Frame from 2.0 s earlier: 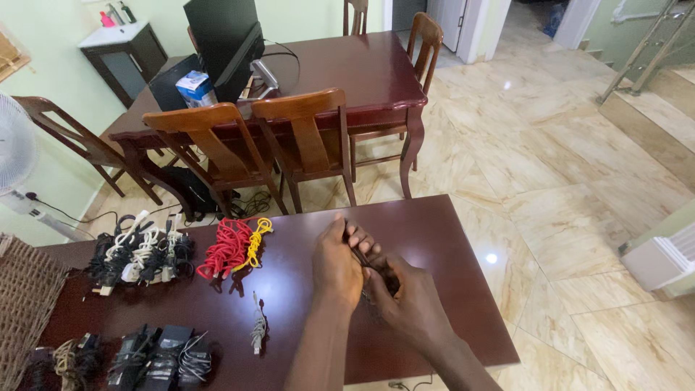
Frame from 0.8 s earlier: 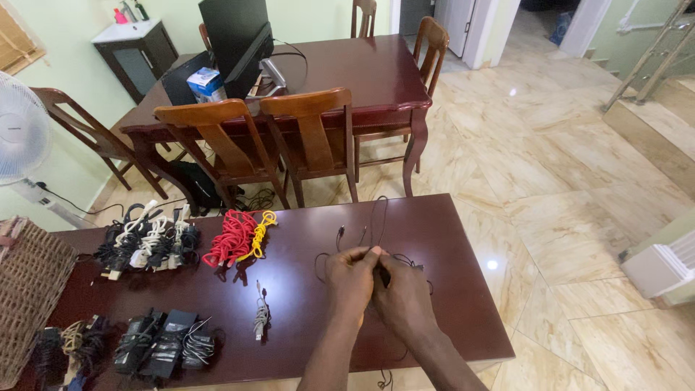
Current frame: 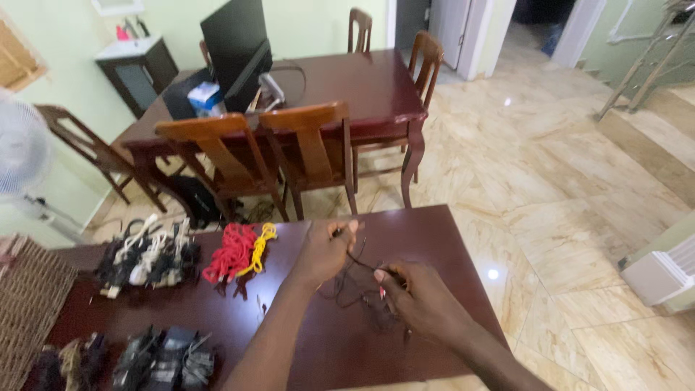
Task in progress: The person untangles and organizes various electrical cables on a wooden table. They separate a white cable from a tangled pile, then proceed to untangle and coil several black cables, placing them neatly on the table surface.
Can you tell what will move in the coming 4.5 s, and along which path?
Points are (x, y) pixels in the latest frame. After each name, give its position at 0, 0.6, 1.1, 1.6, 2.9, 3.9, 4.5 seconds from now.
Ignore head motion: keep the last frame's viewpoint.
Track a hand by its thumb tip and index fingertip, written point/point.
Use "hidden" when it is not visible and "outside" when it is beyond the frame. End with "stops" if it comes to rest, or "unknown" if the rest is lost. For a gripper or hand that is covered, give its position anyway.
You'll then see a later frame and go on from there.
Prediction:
black USB cable: (347, 245) (368, 244) (367, 234) (386, 250) (420, 274) (393, 248) (369, 253)
left hand: (356, 226)/(354, 245) (363, 241)/(369, 258) (370, 238)/(379, 237) (391, 251)/(377, 232) (412, 274)/(416, 272) (394, 249)/(386, 237) (369, 263)/(371, 240)
right hand: (375, 272)/(379, 290) (381, 216)/(390, 218) (379, 248)/(389, 266) (407, 270)/(406, 274) (447, 277)/(444, 272) (416, 272)/(422, 291) (381, 279)/(395, 301)

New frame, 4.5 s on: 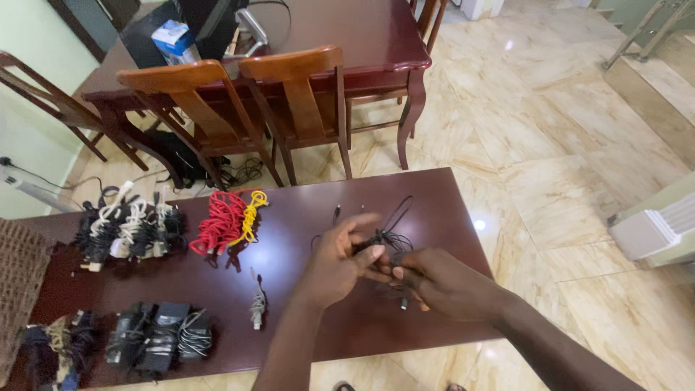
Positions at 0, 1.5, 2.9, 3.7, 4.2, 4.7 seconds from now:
black USB cable: (380, 238) (403, 218) (354, 194) (356, 186) (342, 183) (385, 208)
left hand: (380, 249)/(381, 222) (400, 229)/(411, 222) (354, 193)/(354, 193) (373, 182)/(375, 183) (351, 180)/(358, 183) (383, 208)/(383, 227)
right hand: (394, 267)/(408, 289) (413, 173)/(415, 180) (378, 231)/(398, 246) (378, 232)/(385, 243) (381, 235)/(394, 251) (401, 156)/(404, 160)

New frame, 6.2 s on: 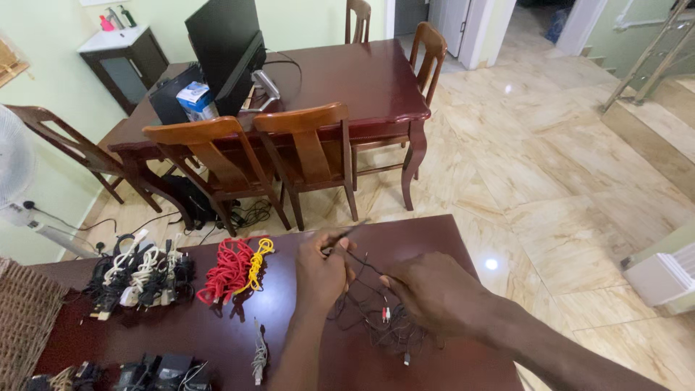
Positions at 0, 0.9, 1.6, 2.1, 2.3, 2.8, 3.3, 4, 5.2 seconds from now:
black USB cable: (337, 241) (370, 242) (351, 235) (350, 240) (370, 259) (375, 250) (376, 244) (358, 246) (386, 250)
left hand: (344, 240)/(351, 244) (361, 249)/(367, 229) (354, 237)/(362, 230) (353, 242)/(357, 237) (363, 259)/(372, 259) (370, 255)/(378, 251) (376, 248)/(383, 239) (356, 252)/(356, 235) (380, 260)/(394, 241)
right hand: (384, 278)/(398, 286) (384, 244)/(381, 259) (370, 269)/(379, 290) (380, 271)/(390, 279) (392, 248)/(399, 250) (388, 250)/(387, 272) (380, 260)/(379, 287) (379, 284)/(388, 296) (394, 254)/(391, 277)

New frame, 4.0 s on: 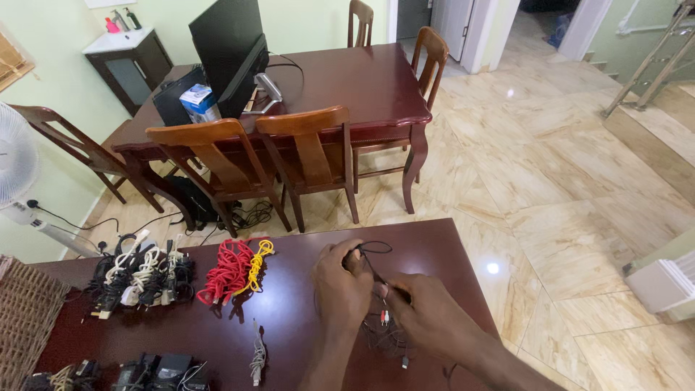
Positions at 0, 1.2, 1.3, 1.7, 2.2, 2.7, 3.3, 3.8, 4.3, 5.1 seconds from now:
black USB cable: (359, 250) (387, 254) (383, 258) (372, 257) (377, 264) (388, 249) (368, 245) (355, 243) (357, 248) (397, 253)
left hand: (357, 256)/(357, 239) (381, 264)/(395, 245) (369, 258)/(389, 248) (380, 261)/(385, 258) (367, 270)/(370, 270) (388, 256)/(395, 253) (376, 249)/(356, 242) (367, 240)/(366, 243) (369, 252)/(369, 252) (398, 266)/(402, 239)
right hand: (380, 288)/(389, 301) (395, 258)/(392, 281) (395, 256)/(394, 282) (390, 275)/(397, 296) (396, 261)/(407, 273) (396, 240)/(400, 262) (388, 261)/(397, 277) (385, 284)/(387, 293) (392, 268)/(404, 273) (403, 251)/(404, 265)

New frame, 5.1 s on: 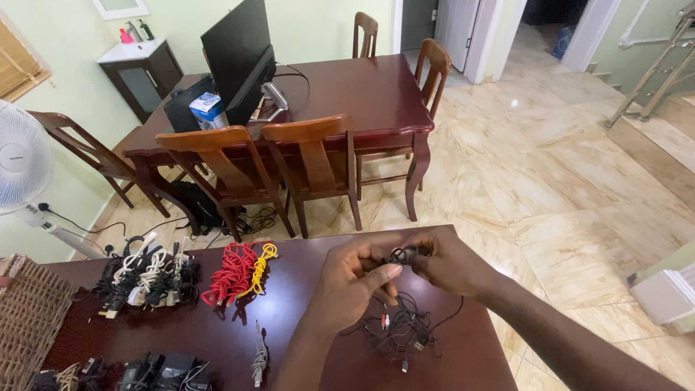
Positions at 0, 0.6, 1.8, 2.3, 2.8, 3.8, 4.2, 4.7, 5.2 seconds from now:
black USB cable: (396, 257) (368, 253) (377, 252) (363, 256) (370, 255) (374, 268) (356, 268) (338, 257) (313, 236)
left hand: (396, 269)/(400, 243) (368, 263)/(364, 254) (376, 263)/(382, 245) (369, 256)/(368, 252) (369, 263)/(374, 250) (365, 257)/(372, 262) (353, 262)/(358, 263) (346, 259)/(343, 260) (319, 228)/(312, 233)
right hand: (402, 256)/(403, 269) (391, 287)/(413, 312) (391, 262)/(390, 284) (382, 284)/(387, 293) (383, 289)/(385, 295) (379, 300)/(374, 312) (376, 297)/(378, 306) (360, 264)/(371, 275) (329, 254)/(332, 263)

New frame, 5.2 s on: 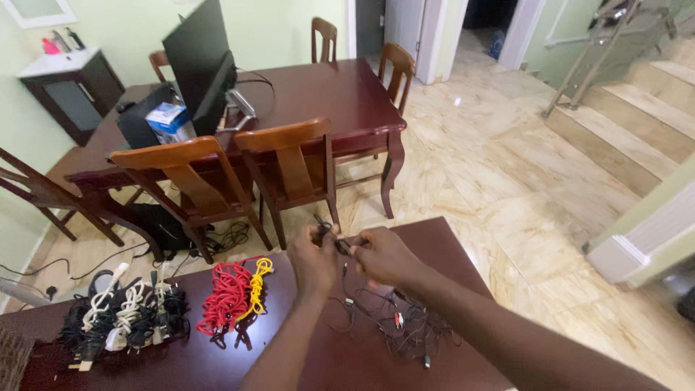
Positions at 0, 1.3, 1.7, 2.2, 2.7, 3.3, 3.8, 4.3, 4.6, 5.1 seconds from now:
black USB cable: (330, 236) (375, 262) (396, 267) (398, 261) (394, 259) (392, 262) (388, 264) (389, 264) (394, 275) (397, 265)
left hand: (334, 227)/(326, 233) (384, 251)/(381, 259) (400, 265)/(400, 261) (402, 258)/(396, 243) (400, 260)/(393, 242) (400, 266)/(399, 253) (395, 275)/(395, 261) (396, 277)/(400, 261) (399, 288)/(399, 281) (398, 267)/(398, 262)
right hand: (351, 252)/(354, 261) (407, 245)/(414, 246) (418, 238)/(420, 226) (420, 242)/(429, 231) (410, 251)/(402, 239) (404, 255)/(402, 249) (401, 255)/(405, 251) (403, 250)/(404, 245) (390, 255)/(391, 259) (403, 238)/(402, 248)

